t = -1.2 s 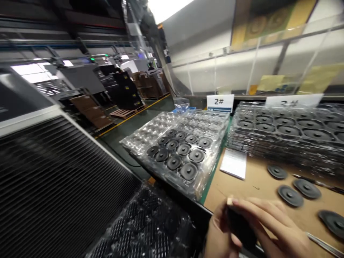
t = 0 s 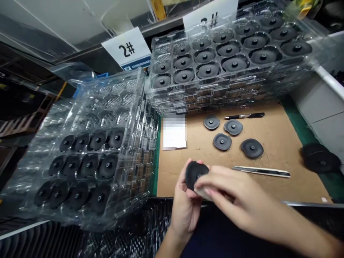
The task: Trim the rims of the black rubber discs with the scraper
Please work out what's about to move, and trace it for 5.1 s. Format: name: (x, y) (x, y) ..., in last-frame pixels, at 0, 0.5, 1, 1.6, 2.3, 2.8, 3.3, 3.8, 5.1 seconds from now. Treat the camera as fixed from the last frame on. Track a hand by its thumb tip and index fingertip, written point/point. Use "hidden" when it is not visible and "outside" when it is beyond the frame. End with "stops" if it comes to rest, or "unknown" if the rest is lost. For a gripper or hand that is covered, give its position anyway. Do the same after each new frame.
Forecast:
black rubber disc: (197, 176) (199, 176) (208, 186) (209, 184) (205, 175) (212, 190) (219, 192) hidden (219, 196)
cream wedge-shaped scraper pad: (203, 192) (188, 189) (222, 182) (222, 181) (229, 172) (209, 205) (229, 187) (212, 183) (199, 169)
left hand: (198, 185)/(192, 160) (200, 203)/(195, 166) (201, 208)/(198, 167) (206, 201)/(197, 166) (197, 181)/(198, 162) (217, 208)/(205, 168) (217, 209)/(208, 169) unknown
right hand: (203, 186)/(188, 183) (209, 197)/(192, 189) (232, 200)/(217, 191) (233, 203)/(217, 196) (231, 182)/(220, 171) (222, 201)/(206, 197) (238, 195)/(223, 190) (222, 194)/(205, 193) (244, 191)/(239, 183)

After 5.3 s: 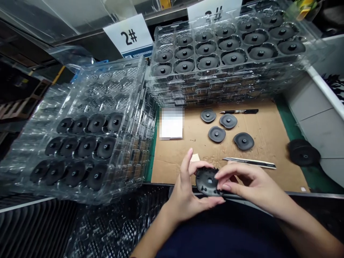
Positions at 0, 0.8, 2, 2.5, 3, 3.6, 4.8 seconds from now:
black rubber disc: (209, 181) (234, 184) hidden hidden hidden hidden hidden
black rubber disc: hidden hidden hidden hidden (233, 160) (171, 174) (179, 167)
cream wedge-shaped scraper pad: (195, 158) (195, 158) (195, 158) (195, 158) (195, 158) (195, 158) (181, 179)
left hand: (223, 206)/(191, 151) (243, 195)/(224, 152) unknown
right hand: (222, 187)/(216, 179) (249, 199)/(239, 182) outside unknown

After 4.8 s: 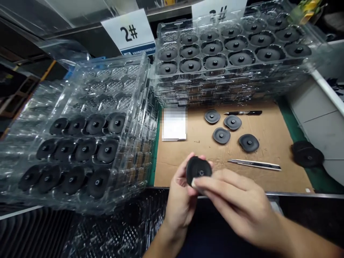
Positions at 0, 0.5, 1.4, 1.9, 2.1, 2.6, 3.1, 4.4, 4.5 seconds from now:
black rubber disc: (199, 172) (218, 173) (201, 170) (205, 171) (203, 169) (218, 177) (216, 180) (213, 184) (205, 187)
cream wedge-shaped scraper pad: (196, 183) (230, 165) (219, 175) (198, 153) (216, 186) (225, 158) (226, 150) (225, 163) (213, 171)
left hand: (201, 186)/(195, 154) (213, 182)/(208, 154) (186, 168)/(200, 157) (204, 174)/(197, 153) (209, 180)/(198, 153) (213, 183)/(211, 156) (206, 181)/(215, 165) (207, 186)/(212, 167) (207, 185)/(207, 163)
right hand: (208, 185)/(191, 176) (235, 176)/(221, 167) (221, 167)/(215, 166) (210, 170)/(197, 165) (213, 179)/(199, 176) (234, 175)/(219, 168) (229, 157)/(215, 154) (223, 170)/(208, 164) (218, 177)/(203, 168)

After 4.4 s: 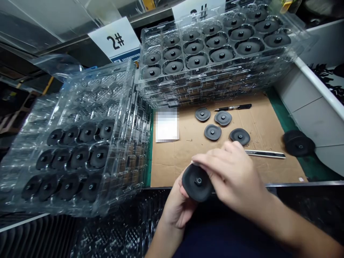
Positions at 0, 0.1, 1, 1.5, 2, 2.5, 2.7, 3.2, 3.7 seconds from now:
black rubber disc: (197, 182) (189, 186) (189, 174) (179, 173) (183, 178) (193, 183) (197, 188) (190, 184) (204, 178)
cream wedge-shaped scraper pad: (195, 162) (180, 170) (190, 160) (211, 168) (184, 196) (179, 179) (183, 170) (193, 157) (192, 155)
left hand: (189, 184)/(198, 166) (189, 183)/(194, 162) (182, 184)/(184, 158) (169, 183)/(175, 159) (181, 182)/(182, 162) (191, 182)/(196, 164) (190, 183)/(198, 174) (171, 179)/(196, 166) (212, 193)/(185, 158)
right hand: (203, 168)/(189, 163) (196, 175)/(182, 168) (199, 168)/(184, 163) (211, 166)/(206, 163) (182, 189)/(168, 190) (200, 187)/(184, 185) (189, 182)/(174, 181) (198, 158)/(191, 153) (230, 171)/(224, 165)

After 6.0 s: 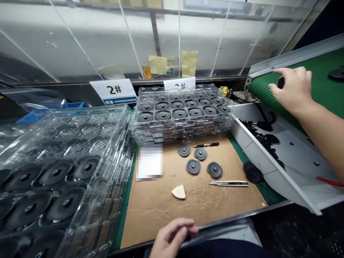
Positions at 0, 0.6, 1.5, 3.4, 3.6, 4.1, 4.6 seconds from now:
black rubber disc: (282, 82) (186, 209) (157, 208) hidden (170, 198) (166, 199) (167, 200)
cream wedge-shaped scraper pad: (179, 192) (179, 192) (175, 205) (169, 186) (189, 188) (166, 205) (159, 183)
right hand: (265, 87)/(269, 77) (190, 222)/(180, 187) (182, 204)/(175, 201) (183, 184)/(173, 186) (190, 186)/(186, 185) (167, 197)/(156, 199) (172, 194)/(162, 190)

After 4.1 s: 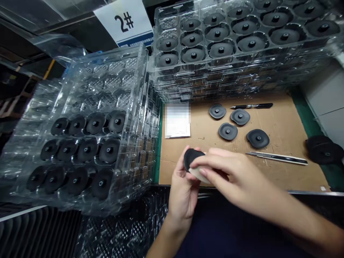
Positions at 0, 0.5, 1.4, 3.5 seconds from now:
cream wedge-shaped scraper pad: (199, 174) (189, 149) (221, 162) (211, 174)
left hand: (200, 166)/(191, 148) (203, 176)/(192, 149) (202, 168)/(191, 147) unknown
right hand: (199, 164)/(186, 163) (207, 163)/(193, 156) (225, 168)/(211, 163) (223, 178)/(204, 176)

